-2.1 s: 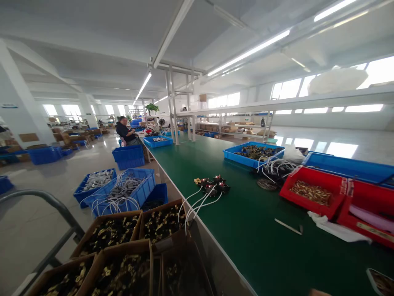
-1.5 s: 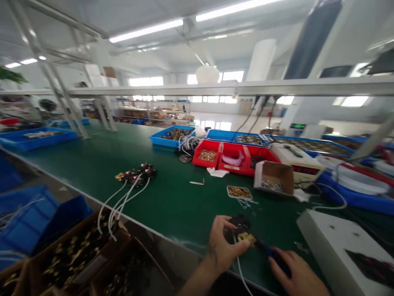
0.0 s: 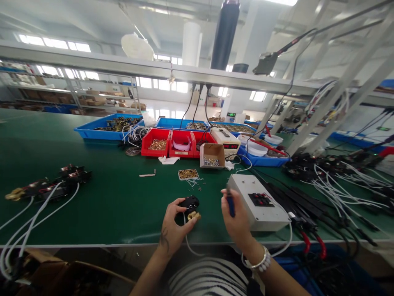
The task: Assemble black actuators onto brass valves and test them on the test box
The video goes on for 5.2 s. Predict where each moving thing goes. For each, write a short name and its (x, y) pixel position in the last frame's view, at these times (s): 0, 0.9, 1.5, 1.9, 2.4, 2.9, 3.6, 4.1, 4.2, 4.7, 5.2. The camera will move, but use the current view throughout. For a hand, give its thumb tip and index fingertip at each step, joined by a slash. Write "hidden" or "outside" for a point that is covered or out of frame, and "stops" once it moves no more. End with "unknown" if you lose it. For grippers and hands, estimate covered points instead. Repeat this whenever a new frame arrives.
black actuator with brass valve and white cable: (190, 207) (192, 211) (191, 211) (191, 209) (191, 208) (190, 208) (186, 205) (201, 216) (204, 218) (208, 222) (196, 215)
blue-handled cutting pliers: (230, 200) (205, 209) (205, 215) (216, 204) (220, 199) (228, 200) (215, 203) hidden hidden hidden (222, 215)
left hand: (192, 217)/(185, 212) (196, 219)/(191, 209) (195, 219)/(190, 214) (193, 217)/(186, 212) (193, 219)/(185, 213) (193, 218)/(185, 213) (191, 217)/(182, 212) (206, 235)/(197, 219) (209, 238)/(201, 222) (211, 242)/(208, 235) (194, 209)/(194, 205)
right hand: (221, 201)/(216, 192) (199, 212)/(196, 206) (196, 216)/(195, 208) (211, 204)/(209, 198) (217, 203)/(211, 196) (220, 201)/(215, 195) (210, 209)/(212, 200) (213, 210)/(197, 200) (210, 213)/(196, 203) (212, 226)/(201, 207) (197, 225)/(194, 212)

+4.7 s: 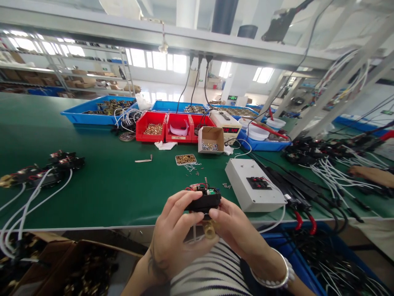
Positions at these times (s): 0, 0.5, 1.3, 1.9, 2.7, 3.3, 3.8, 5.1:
black actuator with brass valve and white cable: (205, 205) (194, 199) (177, 183) (179, 184) (179, 185) (183, 192) (191, 195) (187, 185)
left hand: (208, 224)/(205, 217) (191, 192)/(192, 189) (170, 180)/(175, 176) (174, 181)/(177, 177) (174, 182)/(177, 178) (187, 190)/(177, 180) (199, 205)/(188, 186) (183, 182)/(184, 181)
right hand: (209, 209)/(199, 191) (194, 207)/(192, 196) (239, 164)/(236, 164) (239, 162)/(238, 164) (237, 166)/(236, 165) (257, 149)/(258, 148) (198, 180)/(192, 189) (235, 161)/(235, 158)

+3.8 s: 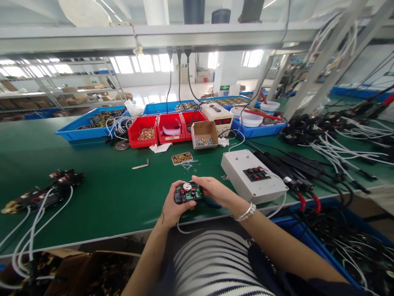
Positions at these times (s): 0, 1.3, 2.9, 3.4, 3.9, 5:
black actuator with brass valve and white cable: (188, 194) (182, 184) hidden hidden (174, 198) (179, 202)
left hand: (197, 202)/(185, 185) (176, 183)/(179, 181) unknown
right hand: (191, 178)/(189, 188) (228, 153)/(228, 150) unknown

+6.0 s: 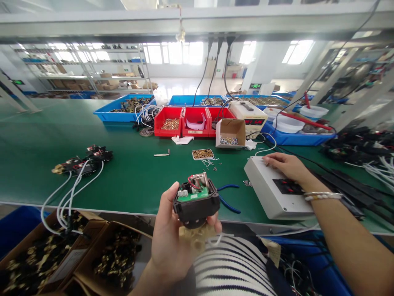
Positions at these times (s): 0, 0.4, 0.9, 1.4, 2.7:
black actuator with brass valve and white cable: (197, 209) (184, 209) (175, 217) (168, 220) (216, 209)
left hand: (181, 185)/(203, 202) (192, 195)/(192, 211) (184, 207)/(195, 200) (175, 183)/(191, 201) (200, 195)/(229, 197)
right hand: (262, 159)/(263, 161) (264, 156)/(265, 161) (269, 155)/(266, 160) (270, 156)/(266, 160) (266, 155)/(265, 161)

